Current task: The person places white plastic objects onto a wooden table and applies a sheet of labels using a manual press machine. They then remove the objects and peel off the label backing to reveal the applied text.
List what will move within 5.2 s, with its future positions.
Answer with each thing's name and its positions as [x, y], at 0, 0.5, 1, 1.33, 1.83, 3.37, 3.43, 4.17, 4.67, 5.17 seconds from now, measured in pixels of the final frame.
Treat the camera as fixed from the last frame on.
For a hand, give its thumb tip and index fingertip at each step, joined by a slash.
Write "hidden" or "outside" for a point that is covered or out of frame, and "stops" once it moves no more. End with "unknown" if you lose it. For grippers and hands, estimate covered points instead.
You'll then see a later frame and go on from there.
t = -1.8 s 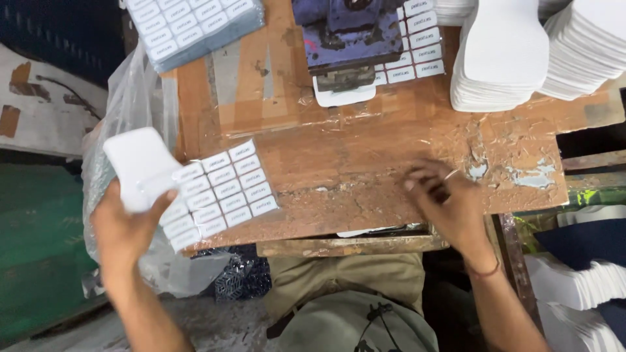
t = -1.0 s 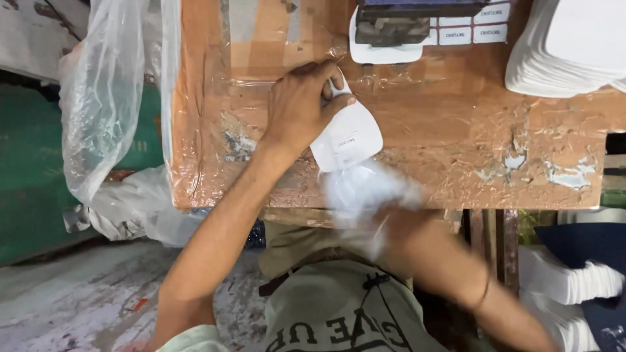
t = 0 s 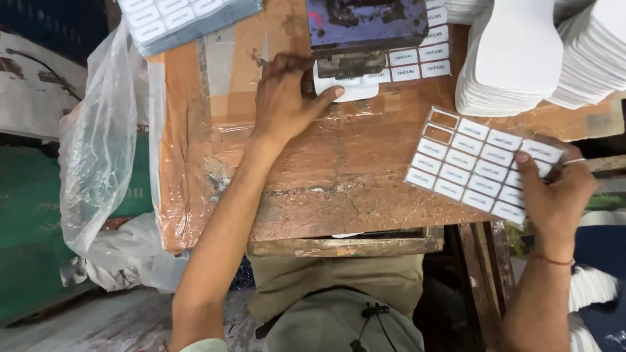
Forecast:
white insole-shaped piece: [346, 86] [292, 118] [252, 159] [251, 168] [283, 173] [212, 154] [213, 156] [209, 158] [116, 183] hidden
clear sheet of white labels: [483, 166] [448, 152] stops
clear sheet of white labels: [403, 55] [342, 111] [304, 138] [317, 140] [318, 297] [404, 170] stops
left hand: [336, 94]/[312, 65] [288, 154]/[295, 138] [256, 199]/[245, 182] [218, 123]/[225, 101] [282, 124]/[291, 142] [213, 155]/[214, 145] [214, 156]/[214, 146] [211, 158]/[211, 149] [121, 187]/[109, 174] [291, 188]/[289, 147]
right hand: [518, 154]/[535, 143] [508, 167]/[550, 155] [332, 148]/[361, 81] [342, 134]/[350, 120] [375, 283]/[347, 295] [493, 200]/[495, 196] [475, 207]/[477, 202] [456, 208]/[461, 213] [449, 229]/[456, 224] [559, 180]/[591, 162]

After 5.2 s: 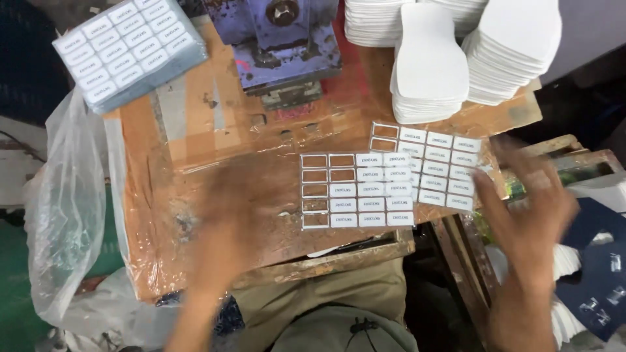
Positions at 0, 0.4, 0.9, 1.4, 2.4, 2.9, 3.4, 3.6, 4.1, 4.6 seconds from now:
white insole-shaped piece: [430, 53] [427, 49] [310, 173] [286, 114] [254, 122] stops
clear sheet of white labels: [428, 166] [428, 166] [428, 166] [428, 166] [323, 154] [306, 114] [306, 113] [306, 111] [317, 103] [317, 103]
clear sheet of white labels: [357, 190] [248, 189] [178, 206] [164, 207] [164, 207] [164, 207] [164, 207] [164, 207] [164, 207] [154, 250]
left hand: [251, 215]/[242, 177] [240, 228]/[228, 202] [193, 206]/[156, 181] [291, 157]/[277, 125] [287, 166]/[279, 129] [291, 158]/[276, 129] [289, 156]/[280, 128] [289, 156]/[280, 127] [233, 173]/[206, 147] [151, 273]/[127, 272]
right hand: [476, 169]/[495, 150] [432, 94]/[439, 71] [321, 233]/[324, 209] [297, 156]/[304, 122] [368, 164]/[367, 154] [359, 110]/[362, 101] [363, 105]/[365, 96] [364, 105]/[365, 95] [378, 149]/[385, 128] [373, 180]/[379, 169]

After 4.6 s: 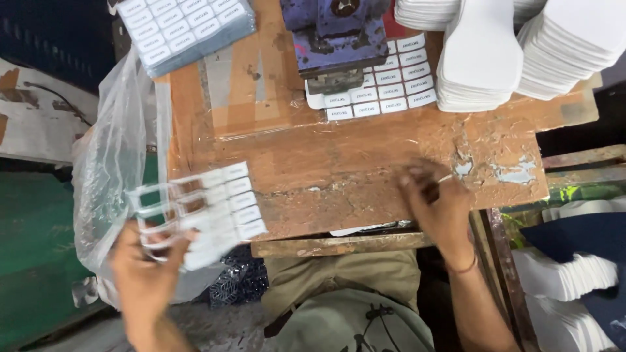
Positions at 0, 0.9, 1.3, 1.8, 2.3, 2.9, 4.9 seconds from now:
white insole-shaped piece: [317, 99] [317, 99] [317, 99] [317, 99] [317, 99] [317, 99] [208, 157]
clear sheet of white labels: [379, 84] [379, 84] [379, 84] [379, 84] [379, 84] [379, 84] [254, 164]
clear sheet of white labels: [199, 215] [423, 159] [421, 161] [419, 160] [419, 159] [421, 165] [467, 168]
left hand: [190, 237]/[169, 233] [286, 182]/[266, 159] [287, 182]/[268, 159] [284, 179]/[266, 157] [283, 179]/[263, 156] [297, 141]/[257, 105] [232, 182]/[231, 176]
right hand: [412, 174]/[419, 163] [459, 162]/[472, 152] [458, 162]/[472, 152] [455, 164]/[468, 153] [453, 161]/[465, 153] [457, 167]/[473, 160] [447, 174]/[449, 158]

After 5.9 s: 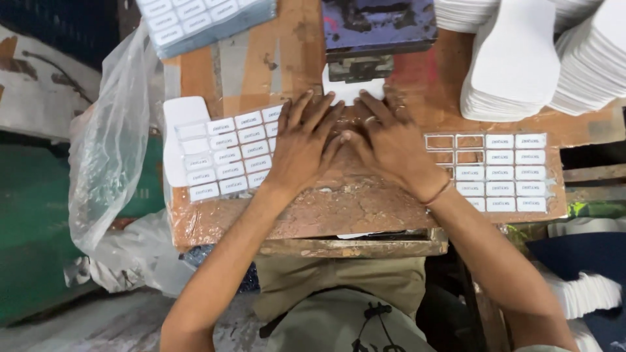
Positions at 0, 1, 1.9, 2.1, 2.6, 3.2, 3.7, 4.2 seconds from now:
white insole-shaped piece: [188, 142] [188, 142] [188, 142] [188, 142] [191, 202] [320, 176] [327, 181] [335, 228]
white insole-shaped piece: [354, 90] [331, 98] stops
clear sheet of white labels: [235, 153] [235, 153] [235, 153] [235, 153] [241, 221] [365, 173] [477, 210] [478, 168]
clear sheet of white labels: [486, 173] [365, 97] [367, 94] stops
left hand: [346, 138]/[341, 104] [344, 149]/[311, 91] [337, 129]/[328, 98] [292, 139]/[265, 99] [214, 234]/[196, 205] [312, 132]/[324, 150] [330, 166]/[333, 151] [322, 233]/[307, 211]
right hand: [349, 135]/[360, 109] [401, 108]/[404, 93] [403, 95]/[411, 84] [417, 130]/[423, 111] [365, 212]/[390, 154] [388, 149]/[393, 140] [497, 213]/[499, 211] [363, 272]/[357, 250]

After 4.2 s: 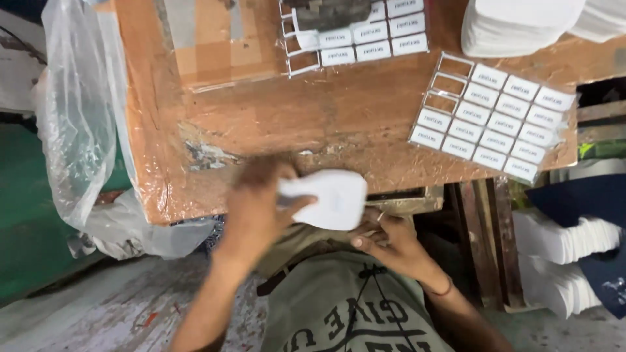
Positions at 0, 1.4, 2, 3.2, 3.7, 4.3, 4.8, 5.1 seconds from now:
white insole-shaped piece: [311, 39] [311, 39] [312, 38] [201, 95] [177, 106] stops
white insole-shaped piece: [523, 12] [523, 12] [523, 12] hidden [341, 97] [330, 33] [322, 31] [322, 31]
clear sheet of white labels: [493, 117] [493, 117] [493, 117] [493, 117] [493, 117] [493, 117] [493, 117] [537, 149]
clear sheet of white labels: [354, 31] [354, 31] [354, 24] [233, 120] [202, 125] stops
left hand: [313, 201]/[295, 179] [278, 161]/[265, 141] [318, 52]/[272, 24] [212, 144]/[214, 131] [191, 135]/[135, 110] [325, 91]/[316, 48] [333, 88]/[321, 47] [328, 92]/[314, 52]
right hand: [359, 239]/[353, 216] [430, 192]/[416, 196] [405, 139]/[406, 150] unknown

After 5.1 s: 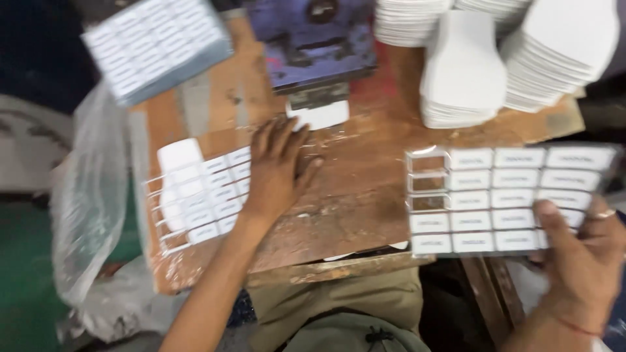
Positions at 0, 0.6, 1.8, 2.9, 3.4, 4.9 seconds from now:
white insole-shaped piece: [186, 184] [186, 184] [186, 184] [281, 162] [279, 175] [314, 239]
clear sheet of white labels: [504, 200] [354, 92] [350, 106] [362, 87] stops
clear sheet of white labels: [207, 198] [207, 198] [207, 198] [284, 218] [305, 227] [433, 176]
left hand: [317, 160]/[303, 128] [326, 158]/[302, 118] [324, 166]/[311, 128] [299, 197]/[280, 176] [261, 206]/[269, 168] [323, 257]/[311, 232]
right hand: [538, 202]/[543, 196] [396, 91]/[403, 77] [388, 104]/[396, 76] [323, 207]/[337, 204] [346, 223]/[329, 221] [337, 258]/[343, 251]

